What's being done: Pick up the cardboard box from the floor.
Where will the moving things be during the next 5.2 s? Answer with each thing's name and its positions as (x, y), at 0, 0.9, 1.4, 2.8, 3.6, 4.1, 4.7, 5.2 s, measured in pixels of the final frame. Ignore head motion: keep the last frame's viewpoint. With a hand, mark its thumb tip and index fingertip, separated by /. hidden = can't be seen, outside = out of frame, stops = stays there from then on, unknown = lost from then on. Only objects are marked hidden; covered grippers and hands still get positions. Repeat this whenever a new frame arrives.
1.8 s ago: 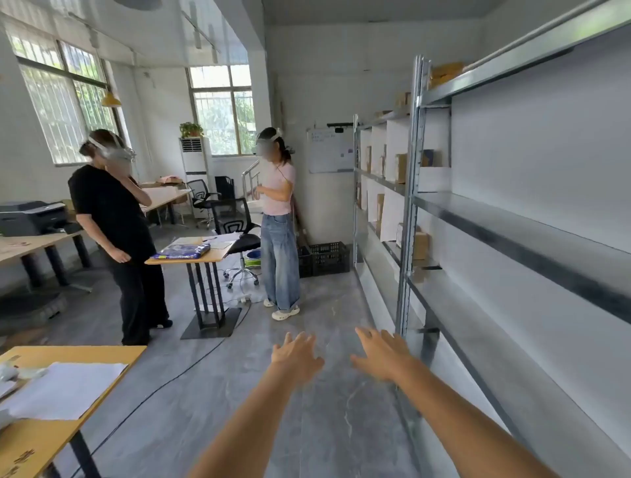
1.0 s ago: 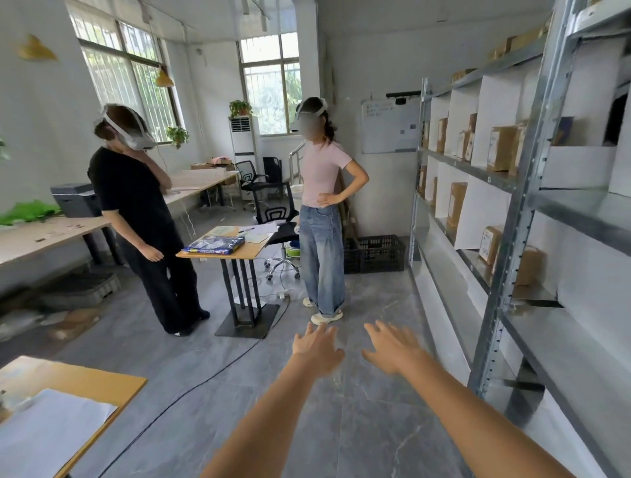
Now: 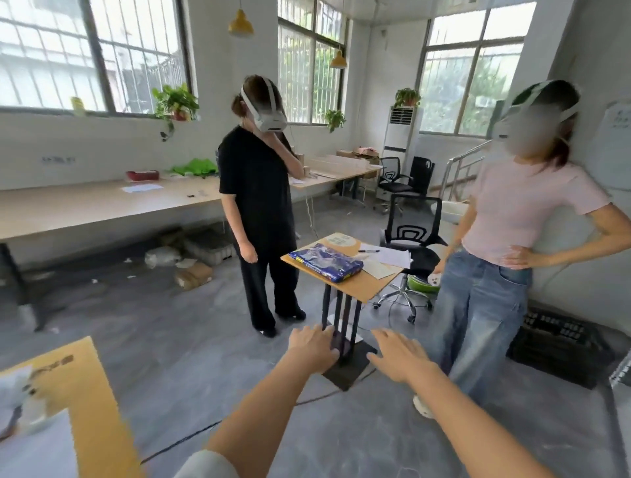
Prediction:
long taped cardboard box marked 1348: (189, 279) (189, 279) (189, 279) (189, 279) (186, 280) (180, 278) (182, 244) (187, 221)
left hand: (336, 349)/(329, 332) (239, 241)/(232, 237) (207, 217)/(201, 217) (168, 230)/(164, 232) (182, 279)/(179, 282) (179, 277)/(177, 281) (173, 242)/(176, 240) (180, 213)/(183, 218)
right hand: (367, 352)/(372, 330) (256, 239)/(255, 233) (218, 216)/(217, 213) (180, 227)/(181, 227) (186, 276)/(188, 274) (183, 272)/(186, 272) (190, 241)/(188, 243) (196, 214)/(195, 217)

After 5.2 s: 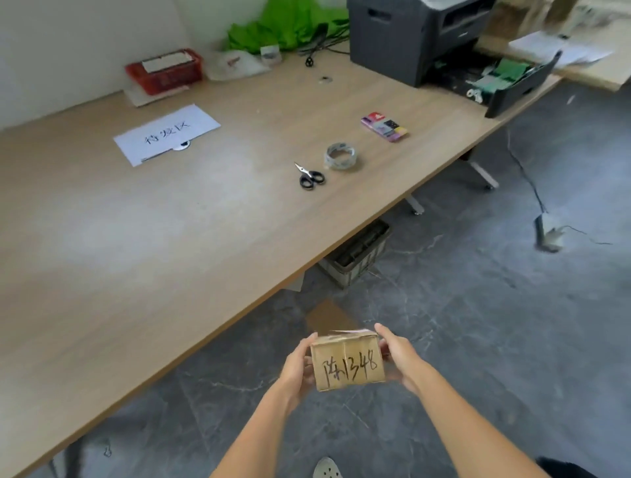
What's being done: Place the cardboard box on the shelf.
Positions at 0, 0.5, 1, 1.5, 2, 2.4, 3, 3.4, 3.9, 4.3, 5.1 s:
long taped cardboard box marked 1348: (347, 360) (418, 449) outside hidden hidden hidden hidden hidden hidden hidden hidden
left hand: (318, 337)/(333, 353) (369, 448)/(370, 387) outside outside unknown
right hand: (374, 327)/(375, 349) (465, 444)/(464, 429) outside unknown

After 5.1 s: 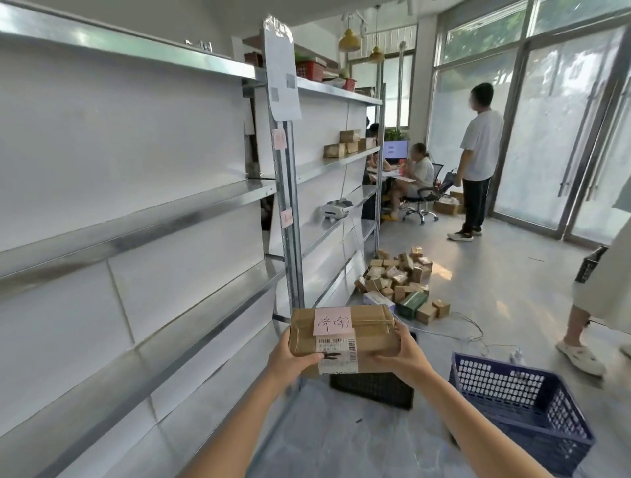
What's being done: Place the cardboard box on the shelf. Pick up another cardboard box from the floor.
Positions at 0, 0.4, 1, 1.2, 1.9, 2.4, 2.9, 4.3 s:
long taped cardboard box marked 1348: (344, 339) (365, 272) (336, 205) (316, 179) (253, 168) (250, 175) (260, 172) hidden
left hand: (324, 356)/(303, 328) (351, 285)/(331, 269) (326, 212)/(310, 203) (301, 187)/(281, 178) (243, 176)/(228, 171) (240, 185)/(224, 179) (260, 199)/(242, 190) unknown
right hand: (366, 361)/(384, 319) (386, 287)/(395, 264) (350, 215)/(354, 201) (329, 185)/(332, 174) (264, 173)/(261, 163) (262, 183)/(259, 175) (279, 192)/(272, 176) outside

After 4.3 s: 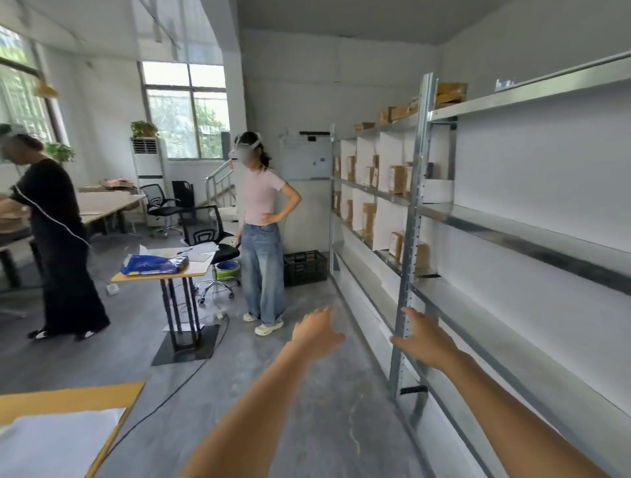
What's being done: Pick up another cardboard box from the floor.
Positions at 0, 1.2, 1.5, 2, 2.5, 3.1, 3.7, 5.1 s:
left hand: (343, 333)/(334, 305) (186, 267)/(178, 263) (172, 255)/(160, 249) (126, 261)/(114, 258) (66, 252)/(52, 250) (5, 252)/outside outside outside
right hand: (388, 336)/(402, 307) (211, 258)/(215, 248) (190, 244)/(191, 236) (154, 248)/(153, 240) (95, 244)/(92, 238) (28, 244)/(26, 240) outside outside

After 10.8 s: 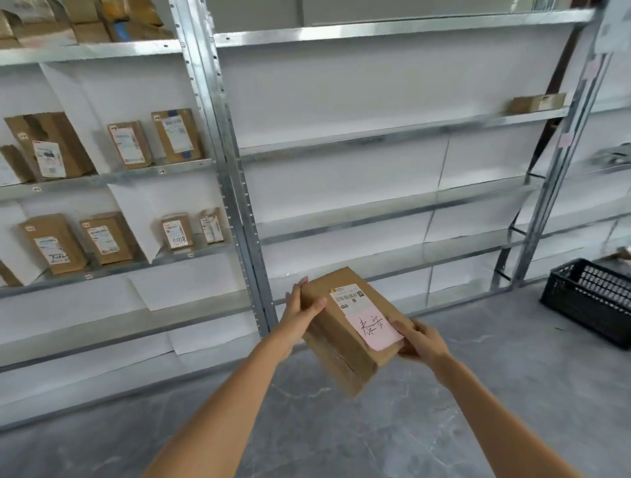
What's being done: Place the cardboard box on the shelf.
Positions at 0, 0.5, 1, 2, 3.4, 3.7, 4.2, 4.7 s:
wide cardboard box with pink note: (352, 328) (455, 284) (510, 236) outside (574, 160) (554, 158) (538, 157) (522, 168)
left hand: (328, 294)/(311, 275) (439, 274)/(426, 250) (496, 229)/(489, 207) outside/(622, 185) (557, 159)/(544, 161) (541, 156)/(531, 159) (538, 163)/(524, 162) (523, 174)/(509, 171)
right hand: (389, 321)/(393, 324) (476, 292)/(483, 282) (519, 243)/(546, 226) outside (589, 154)/(589, 152) (565, 152)/(570, 152) (550, 161)/(544, 151) (535, 172)/(531, 164)

